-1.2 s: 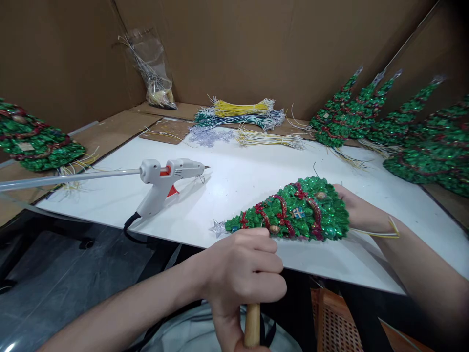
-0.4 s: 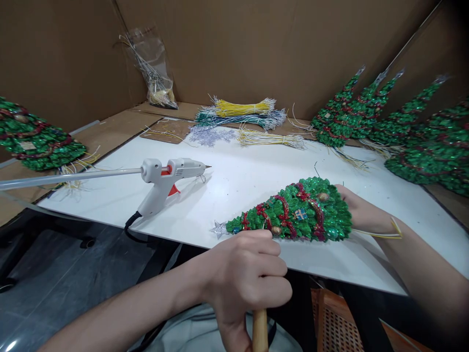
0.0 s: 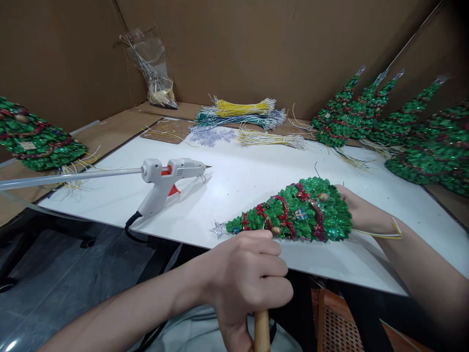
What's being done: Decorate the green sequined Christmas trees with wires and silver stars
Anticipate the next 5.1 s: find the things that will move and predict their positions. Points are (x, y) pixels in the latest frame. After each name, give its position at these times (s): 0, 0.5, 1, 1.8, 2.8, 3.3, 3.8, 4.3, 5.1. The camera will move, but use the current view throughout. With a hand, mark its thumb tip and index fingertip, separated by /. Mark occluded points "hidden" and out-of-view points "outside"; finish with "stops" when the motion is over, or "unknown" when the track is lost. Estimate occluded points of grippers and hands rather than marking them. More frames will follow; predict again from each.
wooden-handled awl: (262, 318) (263, 319) (266, 325) (260, 329) (231, 312) (189, 264) (210, 265) (226, 282) (249, 306)
left hand: (288, 280)/(256, 296) (289, 280)/(257, 299) (292, 286)/(259, 302) (291, 307)/(253, 307) unknown
right hand: (311, 219)/(324, 231) (311, 223)/(321, 229) (311, 222)/(320, 229) (312, 223)/(322, 230) (312, 226)/(309, 228) (313, 221)/(309, 227) (311, 218)/(308, 227) (313, 232)/(320, 229) (312, 225)/(315, 216)

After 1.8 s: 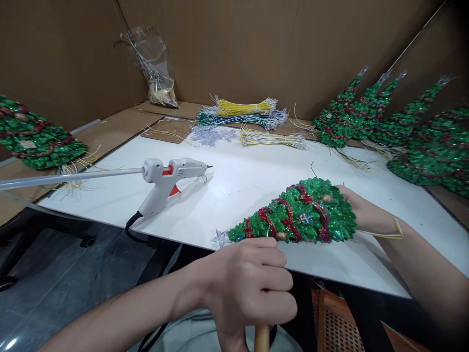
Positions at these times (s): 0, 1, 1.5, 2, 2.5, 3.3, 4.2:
wooden-handled awl: (262, 330) (234, 314) (192, 266) (212, 266) (229, 284) (252, 308) (269, 318)
right hand: (314, 224)/(324, 231) (315, 227)/(311, 229) (315, 222)/(311, 228) (314, 219)/(310, 228) (315, 233)/(322, 230) (314, 226)/(317, 217) (314, 226)/(326, 226)

